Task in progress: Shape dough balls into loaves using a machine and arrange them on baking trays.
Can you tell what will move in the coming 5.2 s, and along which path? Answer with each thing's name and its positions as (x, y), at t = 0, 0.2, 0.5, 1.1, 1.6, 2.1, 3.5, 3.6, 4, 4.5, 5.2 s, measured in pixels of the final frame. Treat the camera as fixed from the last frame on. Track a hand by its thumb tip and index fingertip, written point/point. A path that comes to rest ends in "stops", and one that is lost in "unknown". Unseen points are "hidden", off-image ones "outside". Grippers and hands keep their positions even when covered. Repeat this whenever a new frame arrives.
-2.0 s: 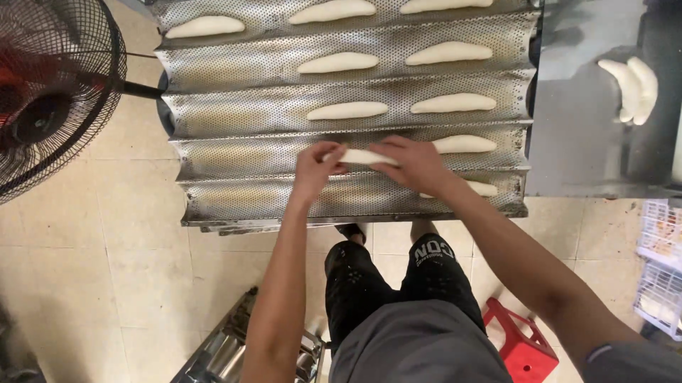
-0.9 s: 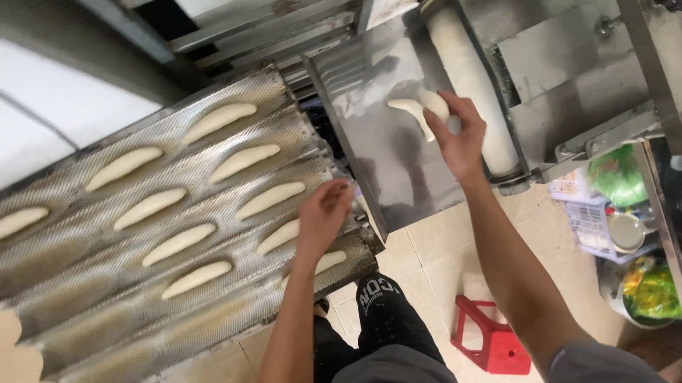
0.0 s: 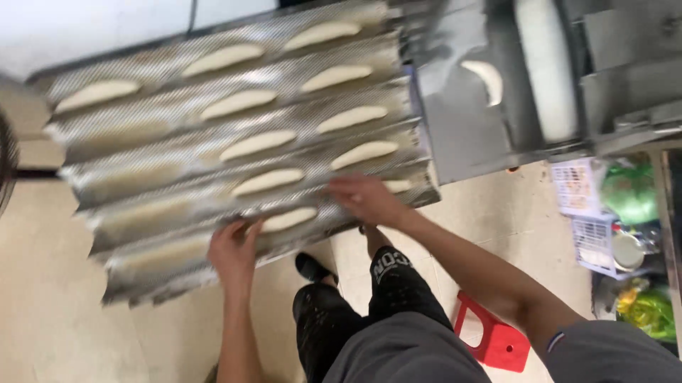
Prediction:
shaped dough loaf: (488, 79) (488, 79) (490, 87) (182, 168) (50, 184) (50, 184) hidden hidden hidden hidden hidden
left hand: (257, 224)/(243, 221) (287, 203)/(283, 197) (388, 153)/(385, 145) (193, 158)/(197, 155) (93, 155)/(83, 161) (374, 181)/(375, 178) outside outside outside outside outside
right hand: (343, 196)/(334, 184) (477, 95)/(480, 86) (490, 92)/(494, 84) (219, 169)/(210, 143) (163, 151)/(144, 133) (446, 147)/(443, 126) outside outside outside outside outside

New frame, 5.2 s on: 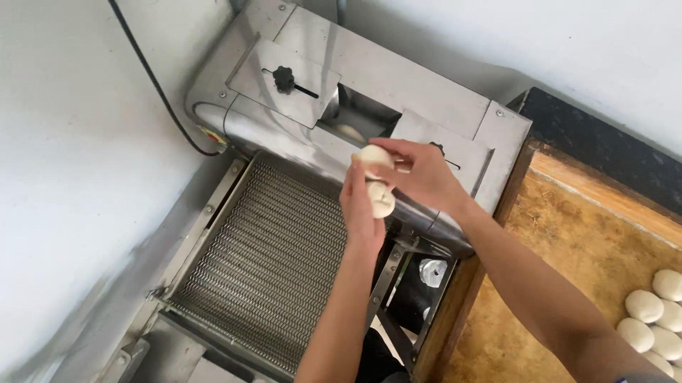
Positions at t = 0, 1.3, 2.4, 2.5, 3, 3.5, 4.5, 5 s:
round dough ball: (669, 284) (669, 284) (648, 226) (646, 220) (348, 90) hidden hidden hidden
round dough ball: (644, 305) (644, 305) hidden hidden (360, 215) (374, 180) (331, 107) hidden
round dough ball: (634, 335) (634, 335) (603, 327) (612, 331) (364, 173) (357, 96) hidden hidden
left hand: (351, 165)/(369, 158) (583, 269)/(563, 243) (574, 319)/(568, 308) (572, 317)/(567, 293) (346, 177)/(365, 174) (331, 155)/(364, 138) (280, 241)/(307, 218) outside
right hand: (375, 160)/(371, 137) (660, 247)/(661, 231) unknown

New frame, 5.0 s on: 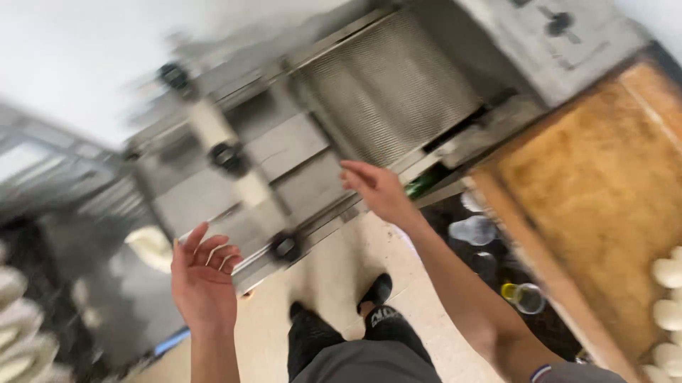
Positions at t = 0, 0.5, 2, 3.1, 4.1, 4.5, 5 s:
shaped dough loaf: (151, 248) (191, 208) outside stops
shaped dough loaf: hidden hidden hidden (64, 295) outside stops
shaped dough loaf: hidden hidden hidden hidden (191, 212) (192, 200) (4, 372)
left hand: (183, 247)/(213, 227) outside outside (50, 355)/(65, 331) outside outside (3, 380)/(44, 344)
right hand: (350, 178)/(344, 164) (216, 197)/(224, 193) outside (124, 267)/(128, 252) (169, 240)/(174, 235) (205, 205)/(212, 192) (74, 342)/(75, 323)

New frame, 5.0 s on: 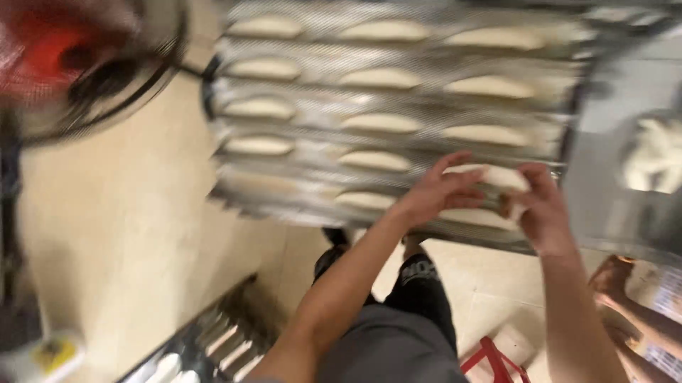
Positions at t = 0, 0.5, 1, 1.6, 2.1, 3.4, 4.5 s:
shaped dough loaf: (488, 177) (249, 166) hidden hidden hidden hidden hidden
perforated metal baguette tray: hidden outside outside outside (169, 375) (271, 227) (299, 114)
shaped dough loaf: hidden hidden hidden hidden hidden (523, 132) (560, 139)
left hand: (465, 176)/(463, 163) (252, 156)/(249, 155) (215, 245)/(216, 238) (293, 371)/(301, 357) outside unknown
right hand: (507, 191)/(512, 175) (270, 180)/(264, 163) (244, 216)/(241, 208) (226, 298)/(230, 301) (212, 362)/(220, 359) (423, 181)/(438, 184) (548, 155)/(560, 152)

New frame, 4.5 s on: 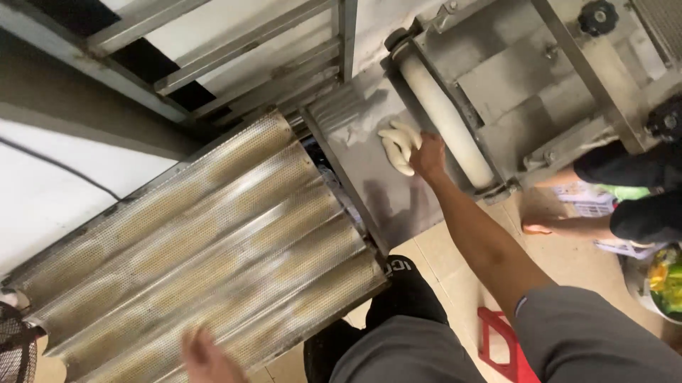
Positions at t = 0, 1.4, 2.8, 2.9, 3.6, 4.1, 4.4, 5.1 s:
shaped dough loaf: (408, 136) (233, 165) stops
shaped dough loaf: hidden (406, 154) (250, 203) stops
shaped dough loaf: hidden hidden (402, 163) (409, 162) (317, 234) (278, 240) (286, 225) (279, 230)
left hand: (222, 315)/(210, 308) (292, 195)/(293, 189) (286, 214)/(287, 210) (327, 210)/(327, 205) (297, 231)/(302, 227) (264, 243)/(255, 243) (274, 233)/(268, 226) (211, 225)/(240, 234)
right hand: (414, 148)/(420, 139) (402, 160)/(413, 149) (406, 174)/(413, 156) (419, 163)/(415, 158) (323, 237)/(316, 219) (308, 230)/(300, 215) (344, 212)/(339, 196) (380, 208)/(375, 200)

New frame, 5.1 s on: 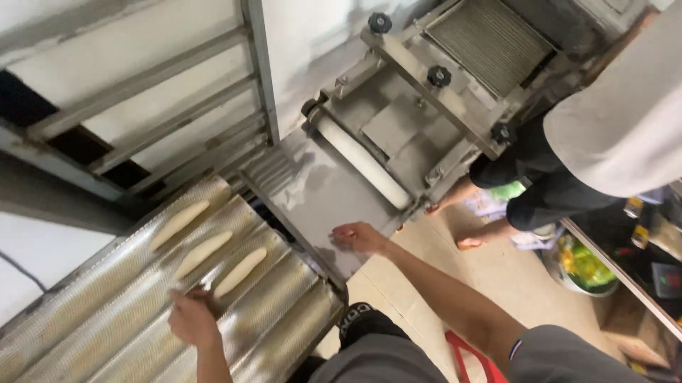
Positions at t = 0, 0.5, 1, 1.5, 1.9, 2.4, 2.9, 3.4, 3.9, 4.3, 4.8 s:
shaped dough loaf: hidden hidden hidden hidden (341, 178) (342, 179) (172, 277) (48, 331) (27, 342) (27, 342) outside
left hand: (171, 289)/(204, 293) (169, 311)/(204, 320) (169, 297)/(203, 315) (171, 297)/(207, 315) (168, 297)/(206, 314) (167, 291)/(201, 295) (184, 264)/(201, 257) (94, 298)/(97, 299) (95, 333)/(104, 333) (94, 341)/(91, 336) (77, 329)/(70, 308)
right hand: (338, 238)/(333, 233) (342, 241)/(338, 235) (350, 237)/(346, 233) (351, 238)/(346, 233) (350, 233)/(346, 229) (341, 174)/(340, 172) (211, 269)/(197, 252) (142, 286)/(123, 273) (336, 221)/(332, 213) (267, 237)/(262, 228) (97, 304)/(77, 297)

